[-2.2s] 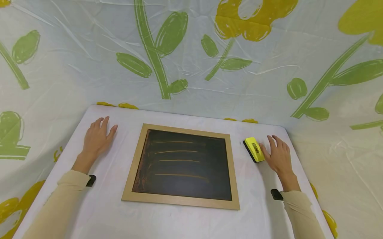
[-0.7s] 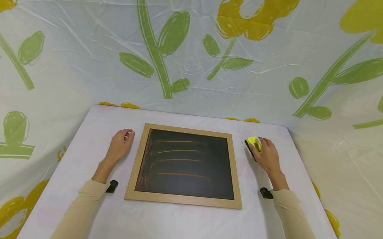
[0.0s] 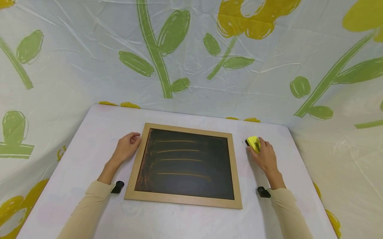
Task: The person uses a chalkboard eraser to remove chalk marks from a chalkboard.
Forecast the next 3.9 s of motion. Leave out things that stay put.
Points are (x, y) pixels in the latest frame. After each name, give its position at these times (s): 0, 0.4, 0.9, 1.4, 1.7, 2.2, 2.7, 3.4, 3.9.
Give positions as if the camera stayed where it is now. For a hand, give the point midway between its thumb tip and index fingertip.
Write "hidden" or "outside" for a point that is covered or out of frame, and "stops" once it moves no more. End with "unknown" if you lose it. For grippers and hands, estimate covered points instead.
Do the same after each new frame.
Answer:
yellow chalkboard eraser: (255, 147) (255, 147) (254, 145) (250, 141) (246, 139) (239, 137) (230, 136) (216, 138) (208, 141)
right hand: (261, 143) (261, 145) (259, 143) (256, 140) (252, 138) (245, 136) (236, 136) (220, 138) (211, 141)

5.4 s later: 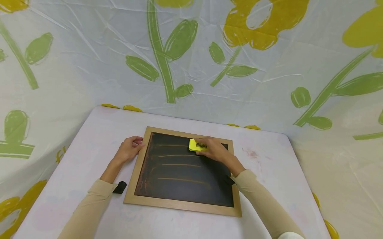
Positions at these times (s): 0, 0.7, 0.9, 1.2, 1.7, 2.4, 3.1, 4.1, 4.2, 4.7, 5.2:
yellow chalkboard eraser: (199, 145) (194, 145) (191, 145) (186, 144) (177, 144) (166, 143) (172, 144) (192, 145) (194, 145) (202, 146) (206, 148)
right hand: (202, 146) (196, 146) (193, 146) (188, 145) (180, 145) (169, 145) (175, 145) (195, 146) (197, 146) (205, 147) (210, 148)

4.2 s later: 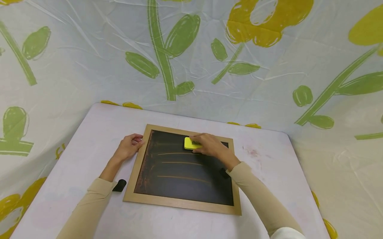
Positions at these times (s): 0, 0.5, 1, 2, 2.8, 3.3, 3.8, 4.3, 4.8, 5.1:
yellow chalkboard eraser: (194, 143) (202, 145) (207, 147) (211, 156) (205, 154) (198, 153) (191, 152) (184, 152) (176, 152) (170, 153)
right hand: (197, 144) (206, 146) (211, 147) (214, 157) (208, 155) (201, 154) (194, 153) (188, 153) (180, 153) (173, 154)

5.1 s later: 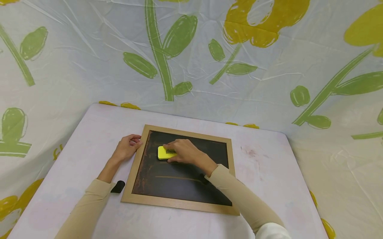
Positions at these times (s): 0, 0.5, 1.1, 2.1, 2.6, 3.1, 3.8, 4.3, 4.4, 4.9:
yellow chalkboard eraser: (168, 153) (162, 153) (172, 152) (192, 153) (200, 154) (204, 155) (211, 162) (213, 167) stops
right hand: (171, 154) (165, 154) (176, 153) (196, 154) (204, 155) (207, 157) (214, 164) (216, 169) stops

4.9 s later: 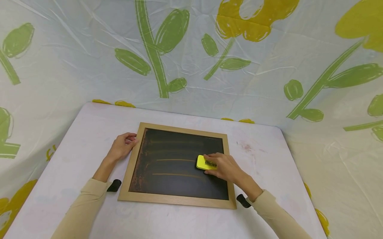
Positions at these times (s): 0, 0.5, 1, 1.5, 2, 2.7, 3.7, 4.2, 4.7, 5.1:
yellow chalkboard eraser: (207, 163) (203, 162) (195, 160) (187, 159) (180, 159) (169, 159) (161, 160) (170, 161) (180, 161) (188, 162)
right hand: (210, 165) (206, 163) (198, 162) (190, 161) (184, 160) (173, 161) (166, 161) (174, 162) (184, 163) (191, 163)

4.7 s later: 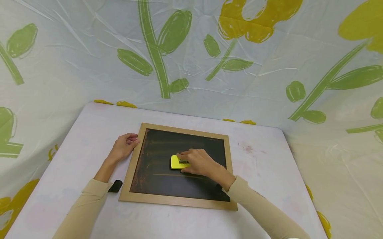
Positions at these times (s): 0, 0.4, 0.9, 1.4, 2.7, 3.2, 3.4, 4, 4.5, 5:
yellow chalkboard eraser: (181, 162) (190, 163) (199, 164) (205, 166) (218, 175) (222, 181) (221, 181) (214, 180) (209, 178) (203, 177)
right hand: (185, 164) (193, 164) (202, 165) (209, 167) (222, 177) (225, 184) (224, 184) (218, 182) (211, 180) (205, 179)

